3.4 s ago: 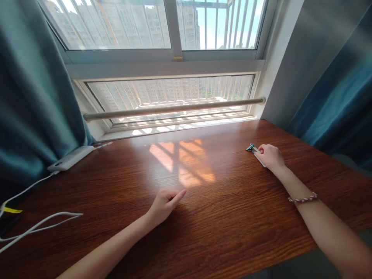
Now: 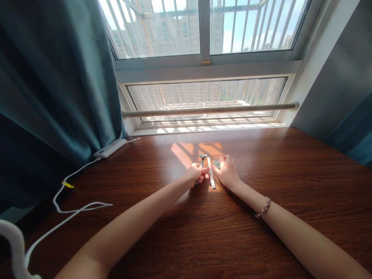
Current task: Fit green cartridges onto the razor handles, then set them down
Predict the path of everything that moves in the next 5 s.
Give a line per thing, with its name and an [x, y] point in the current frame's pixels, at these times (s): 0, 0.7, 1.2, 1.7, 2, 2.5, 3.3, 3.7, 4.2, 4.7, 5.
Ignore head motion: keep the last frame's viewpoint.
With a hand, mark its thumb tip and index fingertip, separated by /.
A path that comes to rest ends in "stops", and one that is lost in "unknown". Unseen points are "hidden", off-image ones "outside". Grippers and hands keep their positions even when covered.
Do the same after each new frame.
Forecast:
black and gray razor handle: [201, 169] [187, 175] [185, 176] [184, 177] [185, 180] [190, 185] [187, 188] [186, 188] stops
green razor cartridge: [203, 156] [194, 160] [196, 163] [197, 165] [200, 168] [206, 178] [206, 181] [206, 182] [207, 177] stops
left hand: [209, 165]/[210, 169] [194, 171]/[197, 174] [198, 174]/[198, 176] [198, 175]/[199, 177] [194, 173]/[200, 179] [198, 181]/[202, 192] [199, 184]/[200, 196] [199, 183]/[199, 196] [198, 183]/[200, 195] [196, 181]/[201, 192] [195, 179]/[201, 190]
right hand: [213, 165]/[217, 162] [210, 184]/[206, 184] [212, 182]/[205, 176] [211, 182]/[205, 173] [211, 183]/[205, 174] [207, 187]/[205, 173] [207, 191]/[204, 175] [207, 191]/[205, 174] [209, 186]/[206, 172] stops

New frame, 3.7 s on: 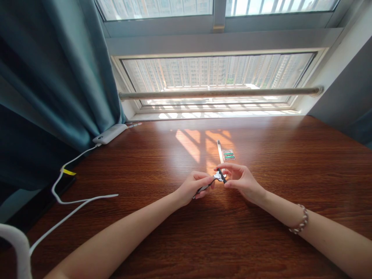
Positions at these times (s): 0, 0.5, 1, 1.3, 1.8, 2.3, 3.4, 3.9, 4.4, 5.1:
black and gray razor handle: [205, 187] [205, 186] [204, 185] [203, 184] [201, 178] [200, 178] [200, 177] [206, 172] stops
green razor cartridge: [222, 176] [223, 171] [222, 171] [222, 171] [215, 184] stops
pale gray toothbrush: [221, 156] [221, 156] [221, 156] [221, 156] [221, 156] [221, 156] [237, 143] [243, 173] [238, 169] [237, 178]
left hand: [213, 177]/[212, 191] [212, 176]/[213, 188] [209, 174]/[214, 185] [207, 171]/[214, 183] [203, 166]/[211, 181] [202, 164]/[208, 178] [206, 170]/[212, 175] [207, 174]/[212, 176] [207, 177]/[213, 176] [207, 178]/[212, 175]
right hand: [223, 186]/[220, 167] [225, 180]/[221, 164] [225, 179]/[220, 164] [226, 179]/[220, 164] [217, 193]/[212, 178] [219, 180]/[215, 175] [240, 163]/[238, 160] [251, 181]/[251, 183] stops

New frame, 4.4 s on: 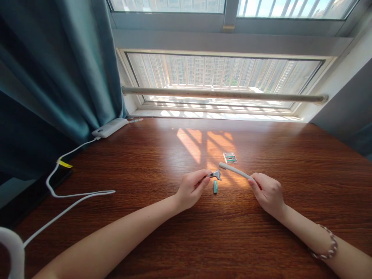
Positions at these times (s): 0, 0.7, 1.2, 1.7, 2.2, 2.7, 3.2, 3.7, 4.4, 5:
black and gray razor handle: [209, 176] [209, 176] [207, 174] [210, 190] [209, 189] [209, 188] [209, 188] [207, 188] [205, 186] [204, 184]
pale gray toothbrush: [239, 173] [238, 182] [239, 179] [233, 177] [234, 174] [235, 175] [234, 177] [236, 175] [236, 178] [233, 177]
right hand: [251, 182]/[253, 189] [251, 185]/[251, 189] [252, 185]/[250, 188] [247, 186]/[246, 187] stops

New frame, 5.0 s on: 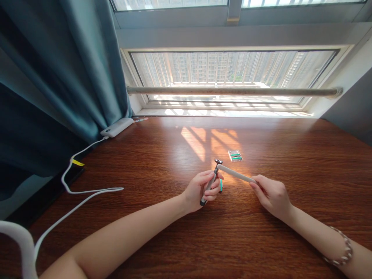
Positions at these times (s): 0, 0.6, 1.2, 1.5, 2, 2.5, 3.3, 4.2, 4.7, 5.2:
pale gray toothbrush: [238, 175] [241, 171] [241, 172] [243, 170] [245, 170] [244, 169] [239, 174] [242, 169] [243, 169] [238, 176]
left hand: [215, 174]/[221, 179] [217, 174]/[221, 178] [219, 177]/[222, 176] [217, 173]/[222, 175] [219, 176]/[222, 175] [218, 175]/[224, 172] [215, 172]/[225, 176] [215, 172]/[225, 178] [214, 171]/[223, 176] [218, 176]/[216, 173]

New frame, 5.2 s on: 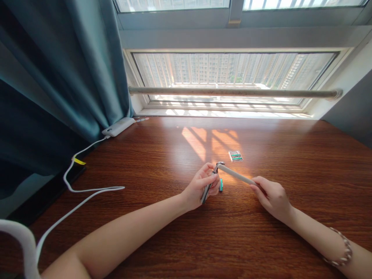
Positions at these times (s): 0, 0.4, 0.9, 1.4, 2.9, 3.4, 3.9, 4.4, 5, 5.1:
black and gray razor handle: [209, 184] [211, 183] [213, 176] [211, 177] [211, 183] [209, 188] [204, 184] [206, 185] [213, 191] [214, 193]
left hand: [218, 176]/[217, 172] [221, 178]/[217, 172] [222, 180]/[216, 175] [220, 180]/[216, 177] [214, 173]/[222, 176] [214, 173]/[223, 181] [213, 174]/[221, 181] stops

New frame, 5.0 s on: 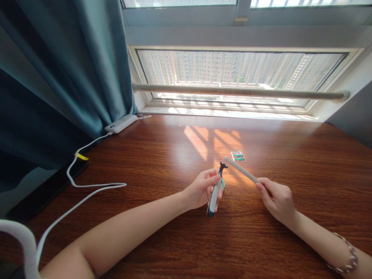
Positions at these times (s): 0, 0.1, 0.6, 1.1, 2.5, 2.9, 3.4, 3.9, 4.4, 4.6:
black and gray razor handle: [216, 191] [217, 193] [220, 196] [220, 191] [209, 176] [206, 171] [205, 173] [199, 190] stops
pale gray toothbrush: [245, 172] [241, 176] [241, 176] [244, 172] [248, 166] [247, 167] [247, 169] [220, 178] [194, 161] [201, 173]
left hand: [219, 175]/[221, 181] [221, 177]/[222, 180] [227, 187]/[223, 181] [225, 181]/[221, 180] [215, 167]/[215, 172] [209, 166]/[206, 166] [209, 167]/[203, 164] [230, 183]/[234, 184] [203, 153]/[201, 162] [215, 164]/[212, 170]
right hand: [258, 188]/[254, 187] [257, 190]/[253, 190] [256, 192]/[254, 191] [257, 188]/[255, 188] [261, 183]/[256, 185] [259, 183]/[256, 186] [255, 184]/[255, 190] [231, 192]/[228, 207] [223, 195]/[224, 181] [221, 187]/[223, 175]

